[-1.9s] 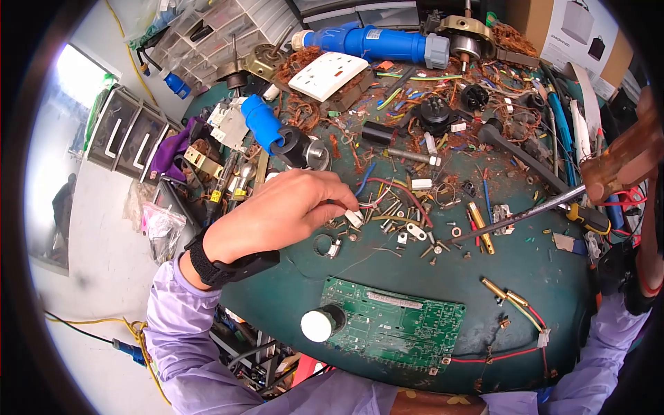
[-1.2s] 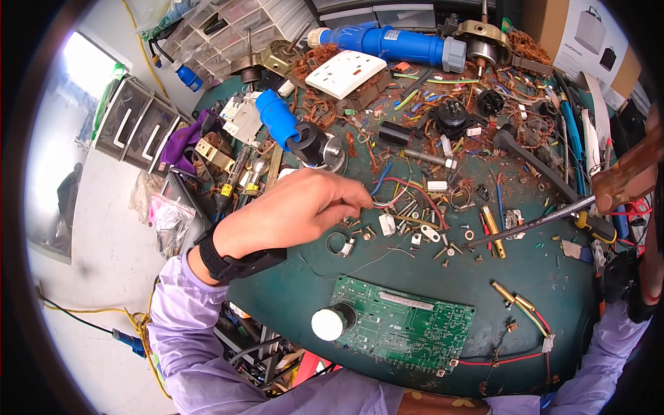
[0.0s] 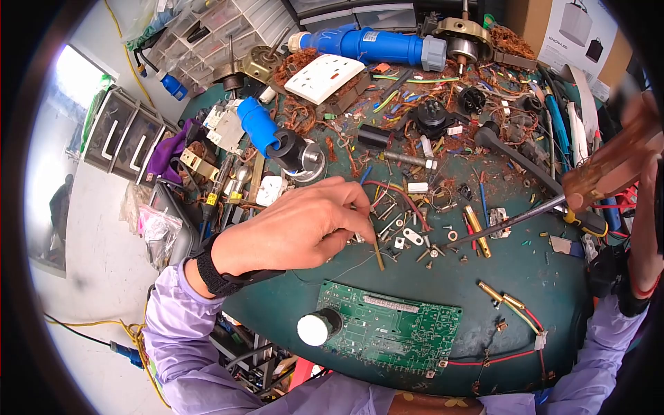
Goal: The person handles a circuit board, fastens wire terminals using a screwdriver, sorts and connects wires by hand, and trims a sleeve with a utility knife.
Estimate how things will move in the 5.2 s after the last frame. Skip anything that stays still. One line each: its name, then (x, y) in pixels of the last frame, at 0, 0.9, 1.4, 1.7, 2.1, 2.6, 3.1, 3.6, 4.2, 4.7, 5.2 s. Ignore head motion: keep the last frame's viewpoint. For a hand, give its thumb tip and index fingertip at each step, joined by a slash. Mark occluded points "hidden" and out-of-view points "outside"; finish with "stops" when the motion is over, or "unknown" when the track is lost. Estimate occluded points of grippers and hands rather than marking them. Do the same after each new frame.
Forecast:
large screwdriver with amber handle: (560, 199) hidden hidden hidden hidden hidden hidden hidden hidden (587, 155) (588, 158)
left hand: (332, 241)/(371, 239) (376, 235)/(387, 228) (402, 229)/(413, 207) (407, 228)/(415, 210) (372, 220)/(380, 212) (384, 232)/(393, 222) (386, 236)/(391, 228) (377, 232)/(383, 222) (396, 214)/(388, 210) (409, 211)/(400, 203) (401, 223)/(405, 213)

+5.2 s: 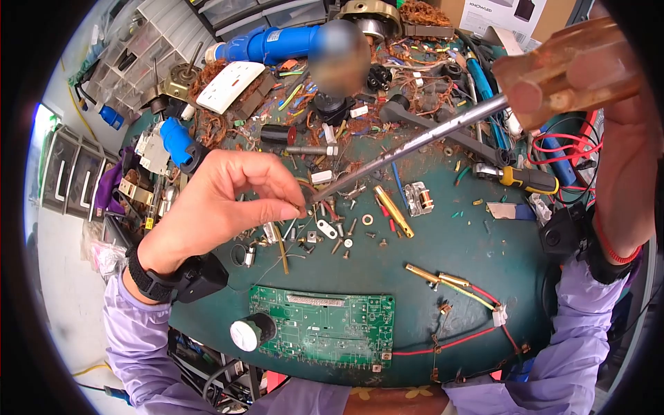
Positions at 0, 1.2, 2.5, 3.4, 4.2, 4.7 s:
large screwdriver with amber handle: (499, 102) (534, 133) (583, 91) hidden hidden hidden
tiny terminal screw: (304, 211) (330, 217) (355, 207) (356, 226) (422, 273) (486, 311)
left hand: (294, 216)/(295, 205) (323, 214)/(319, 208) (346, 210)/(347, 196) (338, 239)/(356, 208) (409, 281)/(432, 265) (473, 316)/(486, 303)

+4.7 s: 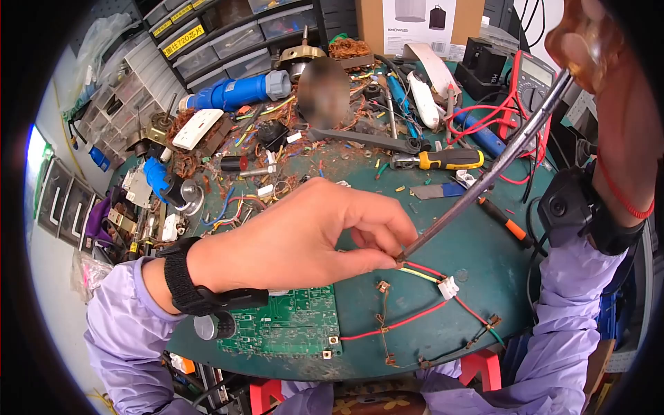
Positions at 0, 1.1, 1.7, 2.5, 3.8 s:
tiny terminal screw: (399, 260) (379, 236) (381, 238) hidden hidden
left hand: (387, 267)/(396, 252) (368, 254)/(387, 225) (370, 250)/(367, 243) (367, 268)/(376, 252) (374, 255)/(375, 253)

